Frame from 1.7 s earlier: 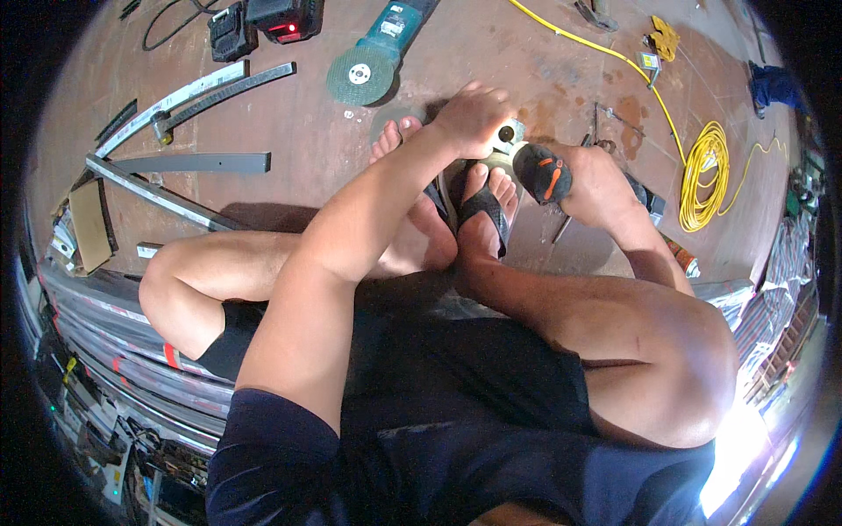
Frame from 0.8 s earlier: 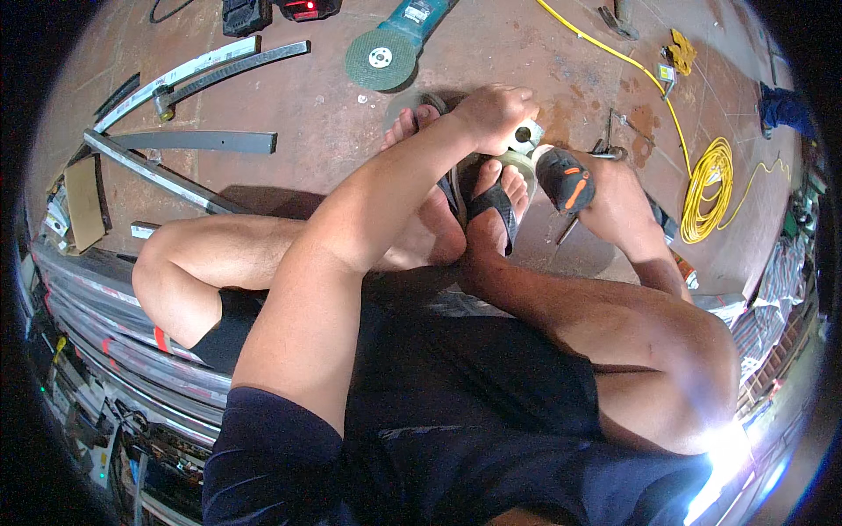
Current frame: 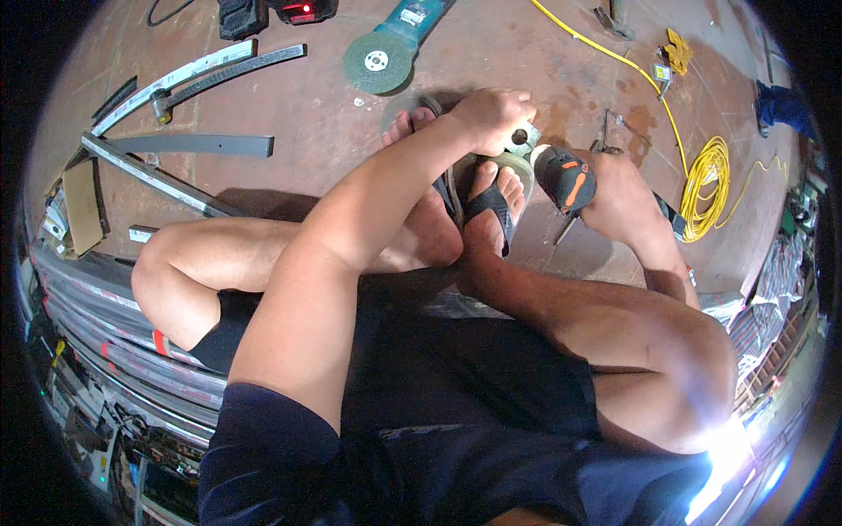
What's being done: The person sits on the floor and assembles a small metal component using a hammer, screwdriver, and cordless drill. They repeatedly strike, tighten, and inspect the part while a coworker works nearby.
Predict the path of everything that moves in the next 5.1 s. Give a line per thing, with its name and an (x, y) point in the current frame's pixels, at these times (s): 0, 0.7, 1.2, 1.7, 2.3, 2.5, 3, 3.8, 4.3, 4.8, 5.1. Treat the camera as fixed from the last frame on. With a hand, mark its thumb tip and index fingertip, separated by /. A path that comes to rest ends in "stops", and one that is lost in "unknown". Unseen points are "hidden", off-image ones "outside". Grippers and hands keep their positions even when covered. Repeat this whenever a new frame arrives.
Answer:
black and orange cordless drill: (568, 180) (589, 186) (622, 194) (631, 179) (613, 186) (593, 178) (574, 165) (582, 156) (574, 175) (577, 157) (580, 172)
small silver metal block with holes: (521, 138) (518, 135) (519, 134) (527, 111) (507, 126) (506, 126) (510, 127) (513, 129) stops
left hand: (514, 134)/(522, 122) (506, 136)/(522, 116) (498, 132)/(524, 117) (499, 114)/(508, 94) (482, 137)/(504, 107) (484, 137)/(503, 106) (492, 135)/(509, 110) (496, 133)/(512, 110) stops
right hand: (584, 195)/(575, 175) (584, 205)/(584, 179) (587, 212)/(601, 183) (592, 190)/(605, 163) (575, 206)/(585, 172) (564, 203)/(572, 166) (564, 175)/(561, 157) (581, 179)/(579, 160) (568, 187)/(562, 162) (571, 177)/(569, 153) (558, 191)/(564, 165)

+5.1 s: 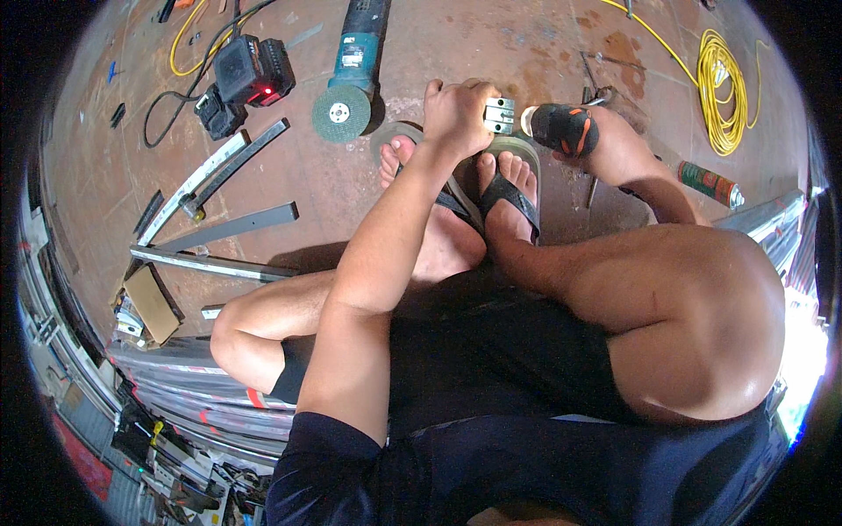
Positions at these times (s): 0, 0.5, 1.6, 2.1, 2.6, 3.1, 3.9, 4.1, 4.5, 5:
black and orange cordless drill: (566, 130) (561, 144) (662, 172) (661, 177) stops
left hand: (487, 119)/(493, 98) (490, 121)/(495, 102) (474, 130)/(480, 100) (471, 130)/(473, 96) (451, 155)/(435, 120) (445, 144)/(431, 128) stops
right hand: (558, 156)/(555, 128) (554, 166)/(550, 132) (644, 179)/(677, 162) (637, 156)/(664, 132) (478, 213)/(474, 187) (472, 210)/(470, 190) (474, 206)/(475, 195) stops

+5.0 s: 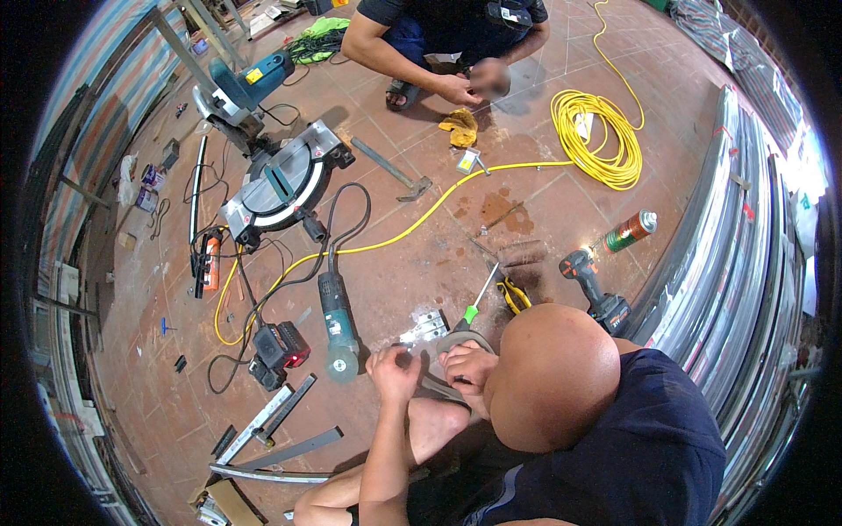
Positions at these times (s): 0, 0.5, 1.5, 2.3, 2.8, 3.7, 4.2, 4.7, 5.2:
small silver metal block with holes: (432, 325) (432, 325) (432, 325) (432, 325) (432, 325) (434, 327) (429, 318) (446, 270) (446, 276)
right hand: (453, 387)/(452, 382) (456, 388)/(454, 382) (456, 388)/(456, 383) (479, 181)/(478, 187) (475, 251)/(473, 247) (456, 331)/(439, 309) (437, 323)/(439, 307) (466, 244)/(436, 273) (469, 251)/(438, 279)

